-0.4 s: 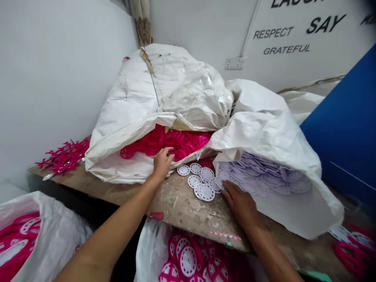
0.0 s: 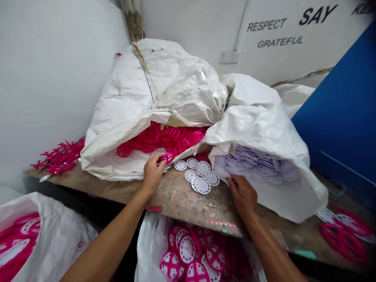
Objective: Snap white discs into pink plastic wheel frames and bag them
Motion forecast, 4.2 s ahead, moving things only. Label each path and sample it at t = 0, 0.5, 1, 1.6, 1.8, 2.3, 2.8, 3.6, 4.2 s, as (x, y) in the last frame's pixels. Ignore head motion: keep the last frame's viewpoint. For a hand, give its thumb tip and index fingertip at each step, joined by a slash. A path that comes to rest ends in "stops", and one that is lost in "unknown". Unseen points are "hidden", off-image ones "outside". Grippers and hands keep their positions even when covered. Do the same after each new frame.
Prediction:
pink plastic wheel frame: (166, 158) (201, 213) (209, 220) (196, 255) hidden hidden hidden hidden hidden
white perforated disc: (223, 175) (204, 217) (209, 223) (198, 257) hidden hidden hidden hidden hidden
pink plastic wheel frame: hidden hidden hidden hidden hidden (175, 158) (207, 222) (212, 238) (214, 241)
white perforated disc: (212, 179) (212, 179) (212, 179) (212, 179) (212, 179) (210, 181) (238, 212) (213, 243) (213, 242)
left hand: (167, 161)/(168, 157) (201, 212)/(201, 203) (210, 227)/(206, 211) (180, 196)/(182, 188) (173, 155)/(174, 151) (174, 165)/(175, 162) (203, 236)/(206, 233) (208, 241)/(210, 228) (214, 254)/(210, 234)
right hand: (229, 179)/(226, 177) (215, 217)/(208, 201) (219, 217)/(211, 212) (205, 194)/(202, 183) (201, 191)/(198, 182) (212, 183)/(210, 185) (241, 215)/(237, 219) (223, 242)/(213, 227) (219, 253)/(216, 233)

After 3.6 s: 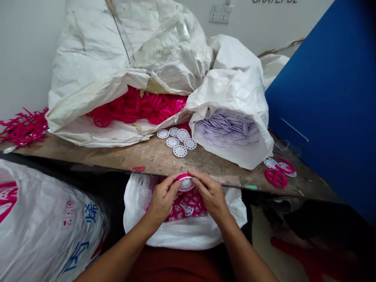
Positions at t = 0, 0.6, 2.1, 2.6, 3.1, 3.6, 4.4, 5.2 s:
handful of white discs: hidden hidden (223, 125) (198, 147) (188, 143) stops
pink plastic wheel frame: hidden hidden hidden hidden hidden (151, 117) (184, 163) (189, 178)
white perforated disc: hidden hidden hidden hidden hidden (196, 140) (193, 160) (188, 179)
left hand: (181, 181)/(185, 175) (185, 189)/(185, 180) (147, 152)/(149, 148) unknown
right hand: (193, 181)/(186, 173) (189, 188)/(189, 177) (216, 125)/(219, 122) (185, 145)/(186, 138) (198, 137)/(196, 133) (203, 145)/(200, 140) (199, 160)/(199, 151) (193, 182)/(192, 172)

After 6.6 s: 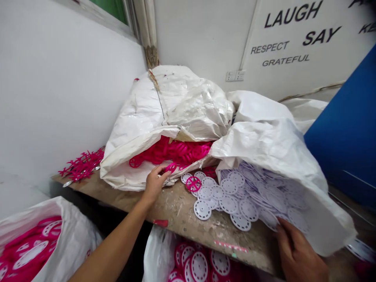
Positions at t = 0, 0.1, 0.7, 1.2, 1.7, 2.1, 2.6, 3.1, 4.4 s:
pink plastic wheel frame: (170, 168) (172, 181) (175, 211) (215, 241) (221, 246) (217, 260) hidden hidden hidden
white perforated disc: (270, 220) (270, 218) (251, 236) (218, 241) (221, 249) (217, 263) hidden hidden hidden
pink plastic wheel frame: (193, 184) (193, 184) (193, 184) (193, 184) (193, 184) (193, 184) (192, 185) (220, 231) (224, 251)
white perforated disc: (240, 220) (240, 220) (240, 220) (240, 220) (240, 220) (240, 220) (250, 222) (242, 230) (230, 264)
left hand: (170, 173)/(171, 169) (170, 188)/(174, 184) (177, 210)/(176, 198) (212, 238)/(210, 226) (219, 255)/(215, 234) (219, 274)/(216, 254) (190, 189)/(192, 189) (208, 244)/(218, 244) (227, 264)/(221, 241)
right hand: (277, 228)/(276, 219) (278, 227)/(278, 219) (262, 247)/(260, 236) (229, 245)/(224, 229) (233, 245)/(224, 234) (228, 268)/(223, 248) (249, 221)/(249, 208) (247, 224)/(248, 233) (235, 258)/(232, 245)

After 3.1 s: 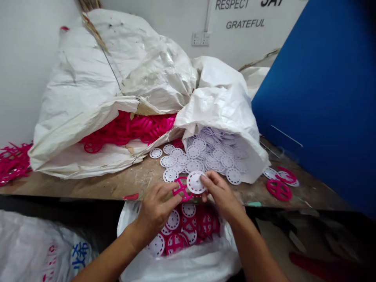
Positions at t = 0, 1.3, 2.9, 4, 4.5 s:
pink plastic wheel frame: (183, 189) (185, 202) hidden hidden hidden
white perforated disc: (197, 182) (185, 203) hidden hidden hidden
pink plastic wheel frame: hidden hidden (141, 154) (186, 201) hidden
white perforated disc: hidden hidden (231, 182) (187, 204) hidden
left hand: (174, 201)/(182, 198) (187, 210)/(185, 196) (138, 153)/(140, 151) (188, 210)/(185, 199) (133, 179)/(135, 172)
right hand: (204, 177)/(205, 184) (194, 204)/(193, 196) (233, 180)/(234, 171) (191, 208)/(190, 195) (202, 188)/(203, 175)

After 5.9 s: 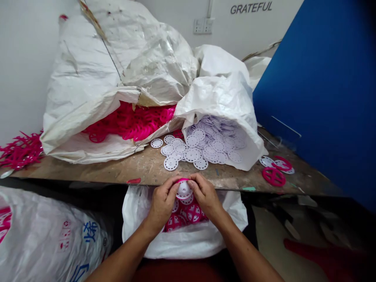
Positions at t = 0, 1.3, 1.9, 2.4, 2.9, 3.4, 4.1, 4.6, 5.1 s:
pink plastic wheel frame: hidden (123, 137) (177, 178) (182, 183) (169, 204) hidden hidden hidden hidden
white perforated disc: hidden (198, 160) (179, 180) (182, 186) (171, 205) hidden hidden hidden hidden
pink plastic wheel frame: hidden hidden hidden hidden hidden (130, 137) (180, 183) (181, 185) (163, 195)
white perforated disc: hidden hidden (195, 159) (195, 159) (195, 159) (194, 161) (182, 186) (181, 187) (164, 196)
left hand: (179, 184)/(183, 179) (128, 137)/(127, 136) (175, 178)/(177, 171) (181, 190)/(181, 179) (162, 198)/(166, 186) (137, 138)/(137, 138) (178, 181)/(181, 175) (180, 193)/(179, 184) (140, 165)/(142, 158)
right hand: (189, 181)/(187, 183) (201, 167)/(202, 164) (187, 178)/(182, 170) (190, 180)/(186, 175) (193, 168)/(191, 162) (199, 162)/(199, 155) (190, 181)/(184, 175) (185, 191)/(183, 177) (196, 160)/(196, 153)

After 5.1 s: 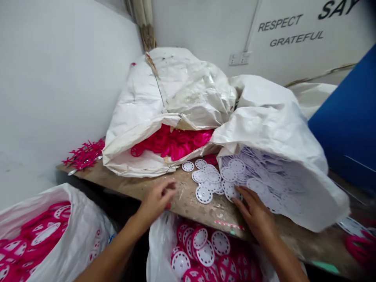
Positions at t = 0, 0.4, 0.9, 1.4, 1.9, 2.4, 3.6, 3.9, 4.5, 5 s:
pink plastic wheel frame: hidden (161, 153) (207, 201) (213, 226) (214, 224) (219, 224) hidden hidden hidden hidden
white perforated disc: (234, 193) (236, 192) (234, 203) (232, 222) (220, 229) (223, 231) hidden hidden hidden hidden
pink plastic wheel frame: hidden hidden hidden hidden hidden hidden (176, 155) (174, 154) (186, 173) (220, 227)
white perforated disc: hidden hidden hidden hidden hidden hidden (226, 182) (228, 185) (233, 199) (221, 227)
left hand: (176, 191)/(178, 183) (167, 154)/(167, 154) (200, 202)/(200, 198) (215, 225)/(215, 212) (213, 219)/(215, 211) (219, 234)/(216, 217) (180, 158)/(179, 160) (180, 158)/(174, 149) (185, 173)/(183, 169) (217, 223)/(221, 217)
right hand: (236, 197)/(236, 187) (242, 195)/(242, 186) (240, 206)/(237, 196) (237, 222)/(234, 210) (228, 227)/(222, 213) (230, 226)/(223, 216) (226, 190)/(226, 185) (226, 183)/(231, 178) (240, 195)/(239, 192) (238, 249)/(225, 247)

